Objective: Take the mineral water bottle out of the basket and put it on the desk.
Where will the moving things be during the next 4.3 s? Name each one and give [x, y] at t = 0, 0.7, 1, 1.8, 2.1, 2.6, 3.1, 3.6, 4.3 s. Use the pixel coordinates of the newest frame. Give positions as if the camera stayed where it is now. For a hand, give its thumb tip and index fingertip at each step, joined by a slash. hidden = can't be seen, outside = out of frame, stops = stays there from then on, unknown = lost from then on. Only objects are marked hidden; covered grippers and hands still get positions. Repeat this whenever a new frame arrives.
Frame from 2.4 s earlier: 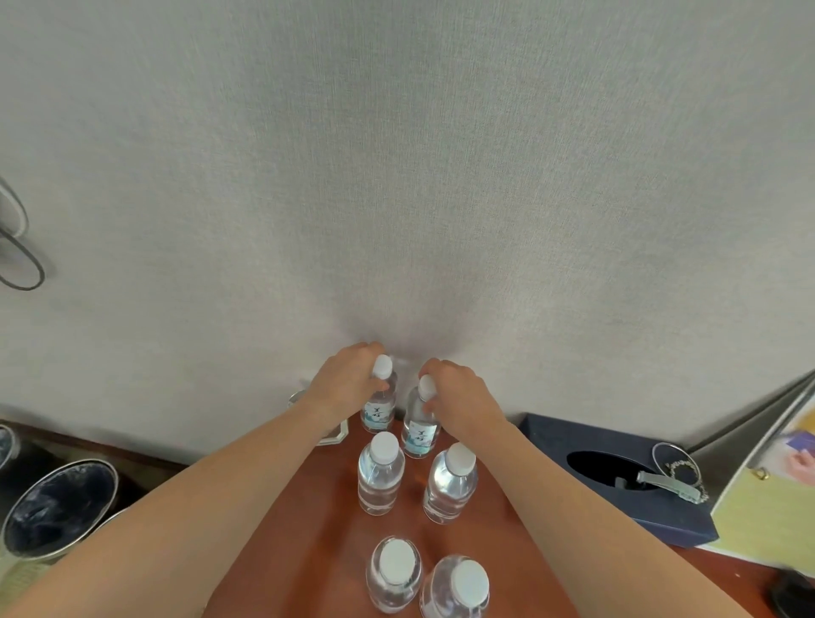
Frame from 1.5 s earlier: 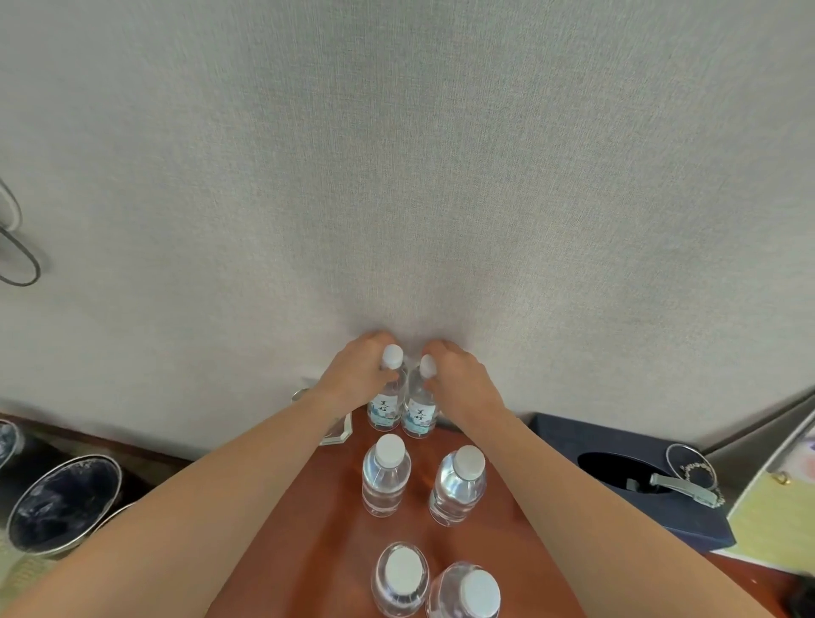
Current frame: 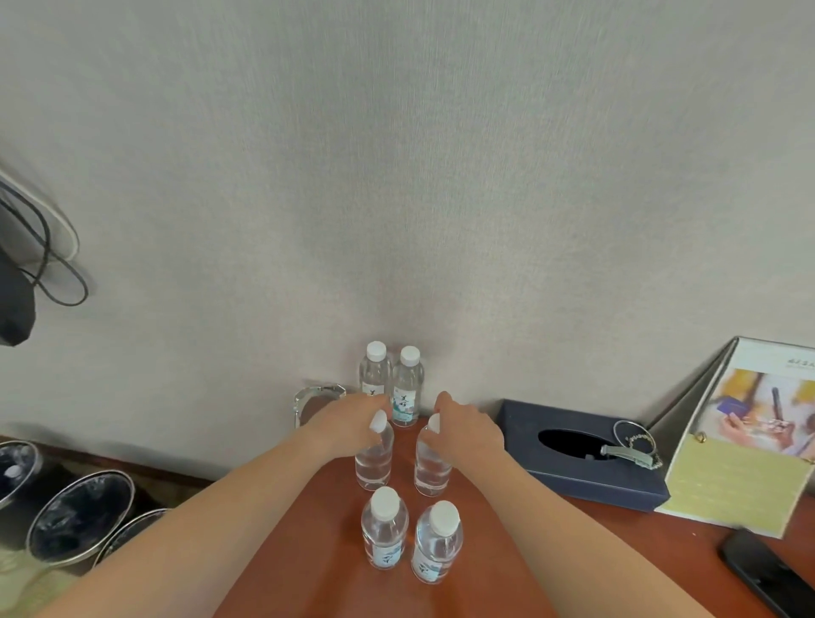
clear water bottle with white cap: [433, 457] [442, 413] [441, 403] [436, 396] [437, 396] [437, 394] [443, 373] stops
clear water bottle with white cap: [437, 542] [437, 542] [437, 542] [437, 542] [437, 542] [437, 542] [437, 542] [436, 541] [452, 478]
left hand: [376, 430]/[385, 418] [375, 432]/[384, 424] [377, 431]/[384, 425] [378, 431]/[385, 422] [379, 431]/[385, 420] [380, 430]/[387, 420] [388, 437]/[384, 390] [392, 530]/[403, 493] [399, 499]/[399, 480]
right hand: [420, 425]/[439, 411] [443, 384]/[440, 373] [444, 377]/[439, 369] [437, 374]/[433, 353] [446, 367]/[438, 352] [439, 369]/[438, 339] [410, 464]/[416, 441] [437, 537]/[436, 501] [475, 457]/[459, 436]

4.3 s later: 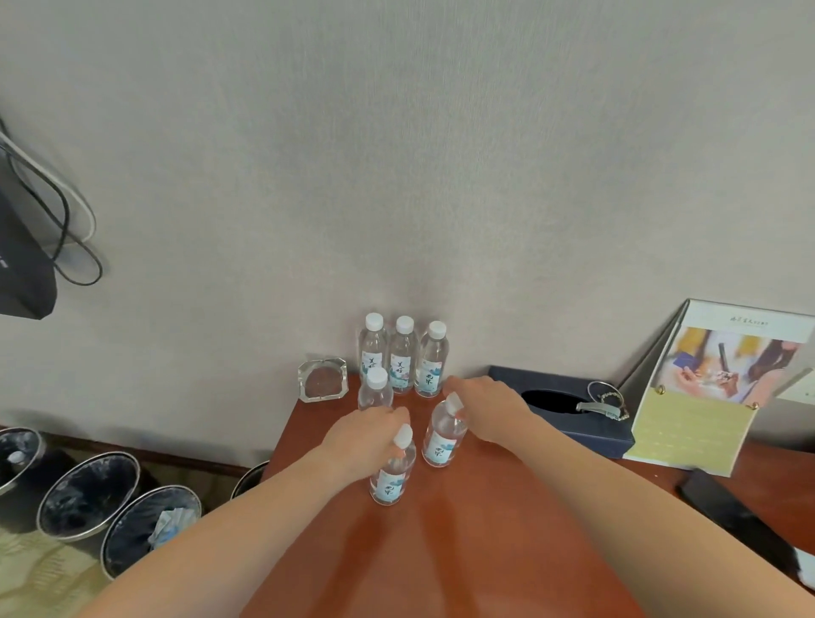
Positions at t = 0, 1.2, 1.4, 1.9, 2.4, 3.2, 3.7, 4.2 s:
clear water bottle with white cap: [374, 391] [377, 364] [374, 365] [381, 366] [383, 361] [379, 371] [379, 371] [381, 379]
clear water bottle with white cap: [392, 468] [373, 404] [373, 404] [373, 404] [373, 404] [397, 506] stops
clear water bottle with white cap: [444, 431] [415, 385] stops
left hand: [399, 441]/[398, 427] [377, 351]/[388, 337] [368, 354]/[379, 340] [379, 353]/[392, 340] [388, 342]/[384, 318] [406, 501]/[411, 480] [382, 362]/[375, 335] [386, 354]/[400, 341]
right hand: [465, 406]/[450, 390] [433, 355]/[416, 336] [429, 353]/[412, 331] [428, 350]/[411, 331] [415, 343]/[411, 321] [424, 358]/[410, 336] [414, 359]/[411, 341] [403, 360]/[412, 337]

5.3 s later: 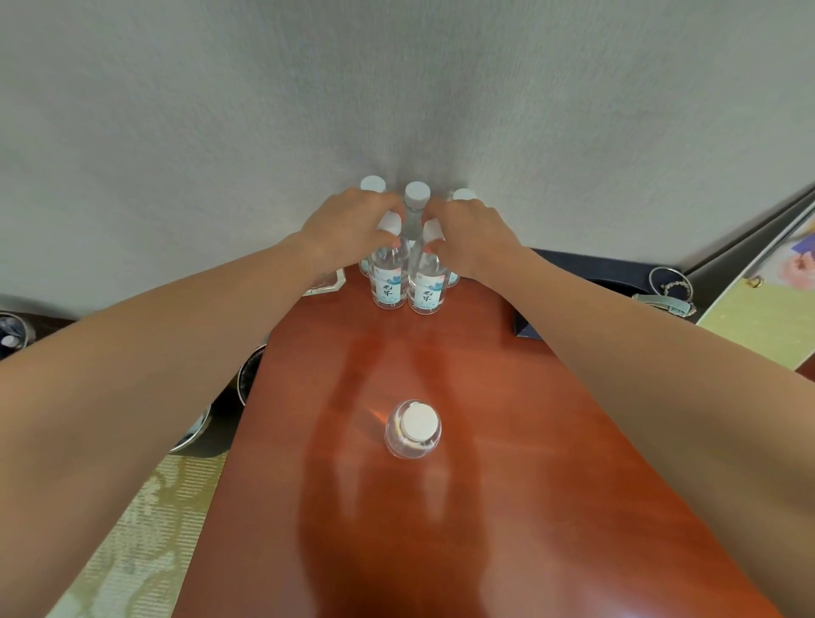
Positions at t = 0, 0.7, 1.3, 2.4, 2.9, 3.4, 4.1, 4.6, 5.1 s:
clear water bottle with white cap: [372, 187] [371, 214] [371, 216] [370, 218] [371, 209] stops
clear water bottle with white cap: [462, 198] [457, 231] [458, 229] [460, 220] stops
clear water bottle with white cap: [428, 270] [431, 267] [431, 267] [431, 267] [431, 267] [429, 272] [426, 272] [425, 272] [430, 252]
left hand: [395, 237]/[397, 216] [372, 210]/[387, 180] [373, 195]/[380, 176] [368, 198]/[375, 176] [383, 189]/[393, 160] [390, 259]/[395, 217] [384, 248]/[390, 207] [387, 250]/[388, 208] [399, 295]/[393, 236]
right hand: [432, 242]/[431, 220] [462, 218]/[453, 193] [462, 213]/[457, 192] [428, 202]/[411, 188] [407, 179]/[412, 161] [428, 246]/[431, 215] [442, 235]/[432, 205] [446, 233]/[440, 212] [432, 294]/[430, 261]

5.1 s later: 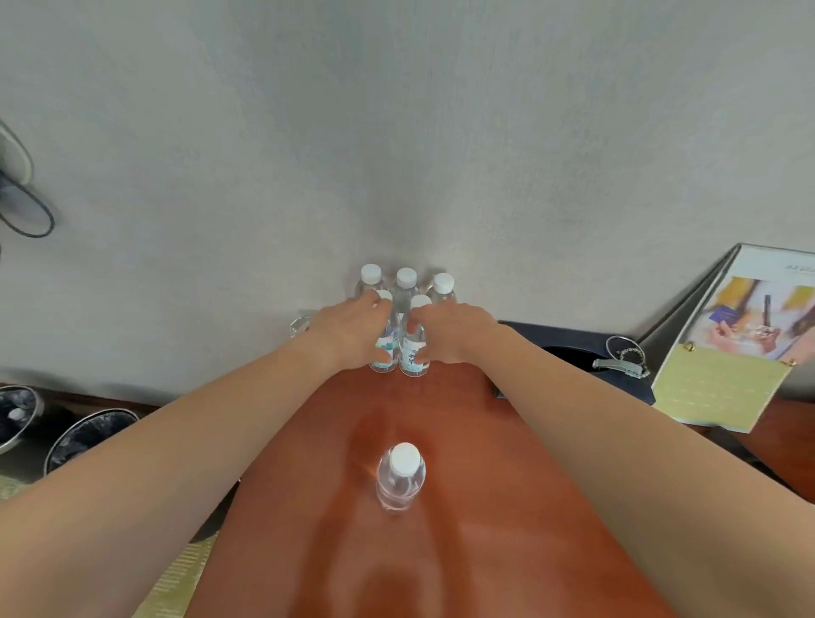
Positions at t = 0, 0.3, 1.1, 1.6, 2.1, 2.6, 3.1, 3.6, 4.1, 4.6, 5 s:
clear water bottle with white cap: [400, 477] [400, 477] [398, 478] [394, 394] [399, 379] [397, 361] stops
left hand: [390, 355]/[385, 309] [392, 442]/[402, 413] [403, 508]/[393, 466] [407, 413]/[390, 379] [396, 402]/[395, 358] [404, 379]/[390, 354] [395, 381]/[384, 360] [395, 387]/[373, 350] [385, 372]/[346, 294] [395, 382]/[356, 295] [393, 383]/[361, 298]
right hand: [416, 354]/[415, 328] [417, 431]/[411, 419] [403, 493]/[404, 446] [389, 400]/[398, 360] [401, 373]/[387, 355] [401, 339]/[392, 327] [403, 329]/[392, 311] [390, 339]/[399, 304] [402, 376]/[463, 301] [397, 384]/[457, 305] [393, 374]/[452, 302]

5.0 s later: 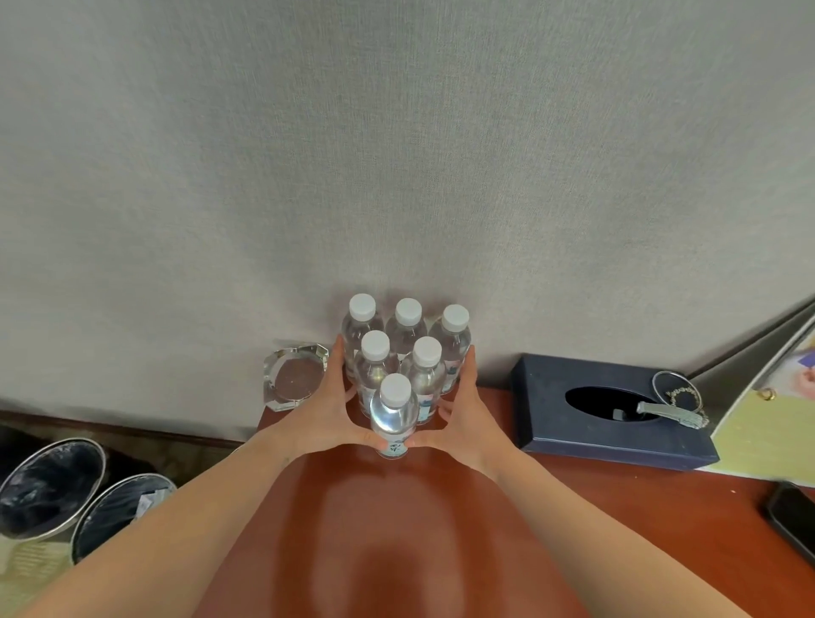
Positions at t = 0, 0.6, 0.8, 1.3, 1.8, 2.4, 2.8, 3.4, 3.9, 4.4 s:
clear water bottle with white cap: [359, 331] [362, 332] [369, 332] [386, 335] [401, 336] [400, 336] [400, 335] [399, 342] stops
clear water bottle with white cap: [406, 329] [410, 329] [416, 329] [434, 332] [450, 334] stops
clear water bottle with white cap: [373, 366] [376, 366] [384, 368] [401, 369] [416, 370] stops
clear water bottle with white cap: [452, 342] [456, 341] [463, 343] [479, 344] [494, 347] stops
clear water bottle with white cap: [393, 415] [398, 416] [406, 417] [424, 419] [439, 420] [437, 420] [438, 422] [446, 448] stops
clear water bottle with white cap: [427, 373] [430, 374] [438, 375] [454, 376] [470, 377] [469, 379] [469, 379] [482, 432] stops
left hand: [393, 449]/[350, 333] [397, 452]/[356, 337] [404, 453]/[363, 337] [425, 455]/[378, 337] [437, 457]/[391, 340] [440, 459]/[390, 337] [445, 455]/[386, 329] [449, 490]/[376, 314] [344, 533]/[241, 365] unknown
right hand: [393, 441]/[466, 338] [403, 440]/[471, 341] [409, 440]/[480, 342] [426, 441]/[490, 341] [441, 445]/[508, 343] [440, 444]/[509, 343] [446, 439]/[504, 340] [468, 440]/[516, 324] [421, 508]/[444, 373] outside

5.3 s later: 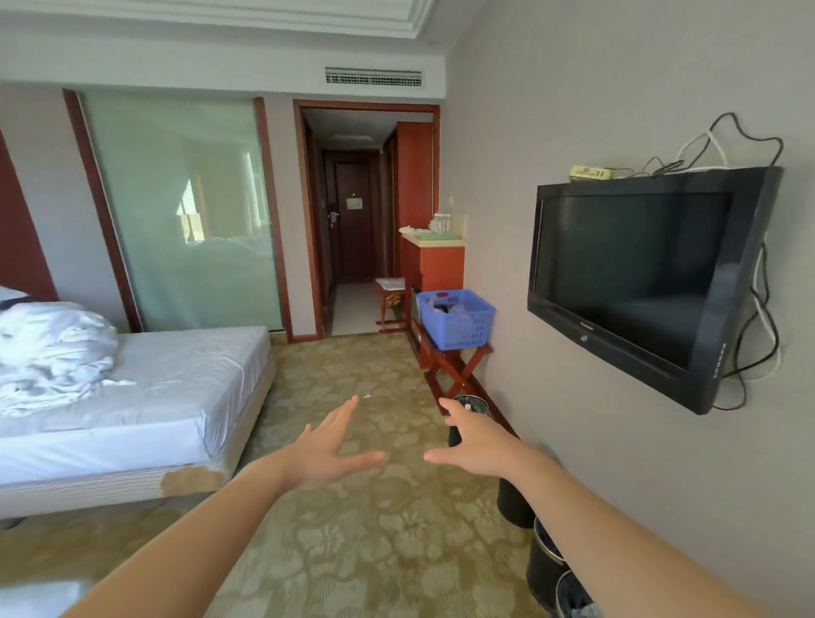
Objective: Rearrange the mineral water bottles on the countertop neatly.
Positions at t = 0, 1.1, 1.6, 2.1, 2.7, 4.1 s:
left hand: [384, 451]/[355, 391] [386, 348]/[363, 320] [373, 327]/[354, 304] [338, 301]/[326, 284] [341, 294]/[332, 280] [348, 275]/[341, 265]
right hand: [421, 454]/[439, 394] [407, 351]/[417, 320] [389, 335]/[396, 312] [354, 311]/[365, 294] [356, 302]/[366, 287] [359, 279]/[367, 269]

